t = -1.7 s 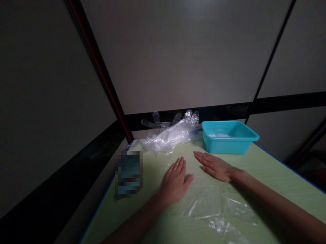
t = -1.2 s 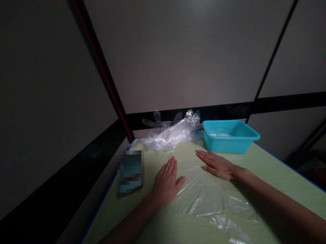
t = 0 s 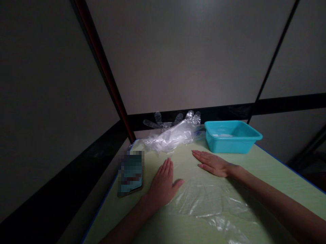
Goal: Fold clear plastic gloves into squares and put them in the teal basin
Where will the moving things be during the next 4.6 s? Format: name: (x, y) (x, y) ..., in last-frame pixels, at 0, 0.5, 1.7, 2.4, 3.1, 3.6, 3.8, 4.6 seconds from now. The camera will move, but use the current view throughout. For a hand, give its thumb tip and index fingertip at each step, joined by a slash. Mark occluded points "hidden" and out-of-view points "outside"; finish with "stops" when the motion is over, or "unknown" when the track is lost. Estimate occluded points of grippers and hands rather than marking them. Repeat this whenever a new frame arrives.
left hand: (181, 182)/(173, 164) (215, 168)/(200, 153) (198, 176)/(189, 160) (196, 176)/(190, 160) (176, 174)/(173, 158) (172, 171)/(174, 159) (172, 170)/(173, 160) (176, 182)/(174, 161)
right hand: (199, 166)/(192, 154) (199, 169)/(191, 158) (202, 159)/(197, 147) (202, 170)/(196, 156) (203, 170)/(196, 156) (203, 171)/(196, 156) (203, 170)/(196, 155) (206, 171)/(197, 155)

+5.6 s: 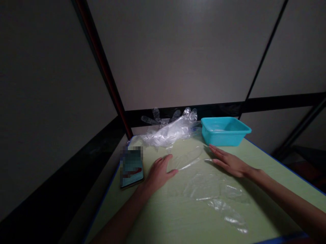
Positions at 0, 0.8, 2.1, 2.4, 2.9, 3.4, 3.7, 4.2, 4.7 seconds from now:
left hand: (175, 171)/(173, 157) (171, 168)/(170, 155) (203, 172)/(196, 157) (186, 172)/(181, 157) (187, 172)/(181, 156) (187, 173)/(182, 156) (186, 170)/(181, 154) (229, 179)/(220, 163) unknown
right hand: (213, 162)/(207, 147) (219, 169)/(215, 154) (219, 172)/(214, 156) (220, 170)/(215, 155) (217, 181)/(216, 159) (226, 190)/(223, 166) stops

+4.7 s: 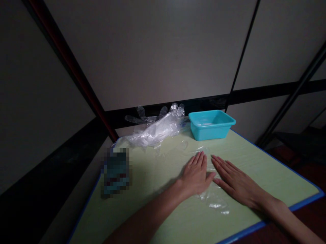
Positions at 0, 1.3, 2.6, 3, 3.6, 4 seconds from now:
clear plastic glove: (191, 174) (188, 172) (182, 172) stops
right hand: (215, 182)/(211, 160) (210, 180)/(205, 157) (202, 187)/(199, 158) (208, 188)/(202, 160) unknown

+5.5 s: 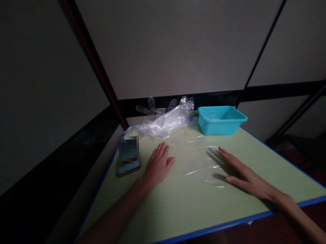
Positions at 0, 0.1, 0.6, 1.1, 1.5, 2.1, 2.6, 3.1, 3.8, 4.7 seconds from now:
clear plastic glove: (191, 161) (191, 162) (191, 160) (189, 157) (190, 155) (190, 154) (192, 158) (190, 164) (190, 165) (192, 166)
left hand: (174, 158)/(169, 147) (173, 157)/(169, 147) (176, 161)/(181, 157) (177, 163)/(183, 160) (182, 168)/(189, 164) (190, 179)/(198, 175) (197, 191)/(206, 183) (165, 153)/(168, 147) (165, 150)/(166, 151) (168, 156)/(173, 156)
right hand: (225, 178)/(220, 153) (229, 181)/(221, 161) (228, 189)/(214, 188) (201, 148)/(191, 138) (203, 143)/(199, 135) (203, 140)/(204, 137) (202, 141)/(202, 137) (197, 139)/(196, 138) (195, 135)/(196, 128) (194, 141)/(191, 130)

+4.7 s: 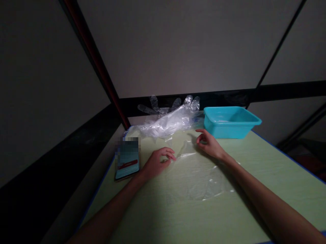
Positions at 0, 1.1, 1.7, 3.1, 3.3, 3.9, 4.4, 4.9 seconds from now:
left hand: (170, 161)/(175, 160) (193, 185)/(199, 163) (196, 185)/(206, 167) (182, 171)/(176, 152) (181, 170)/(176, 152) (182, 173)/(179, 155) (185, 174)/(182, 153) (190, 179)/(184, 156)
right hand: (199, 144)/(196, 132) (206, 144)/(198, 133) (211, 141)/(203, 133) (202, 152)/(199, 136) (210, 162)/(201, 140) (219, 156)/(206, 141) (200, 159)/(193, 144) (195, 175)/(189, 154)

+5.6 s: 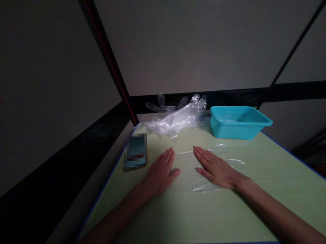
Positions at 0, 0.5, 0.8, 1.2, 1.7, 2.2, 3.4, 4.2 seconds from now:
clear plastic glove: (194, 169) (195, 171) (198, 171) (208, 188) (206, 188) (206, 188) (205, 188) (204, 183)
left hand: (181, 172)/(177, 153) (177, 169)/(176, 149) (183, 178)/(190, 162) (201, 209)/(209, 193) (195, 165)/(200, 167) (198, 171)/(206, 166) (186, 149)/(191, 143) (186, 152)/(189, 148)
right hand: (197, 171)/(193, 152) (217, 146)/(208, 136) (213, 150)/(205, 143) (202, 161)/(191, 150) (218, 152)/(210, 147) (214, 156)/(205, 151) (216, 151)/(209, 144) (223, 145)/(219, 136)

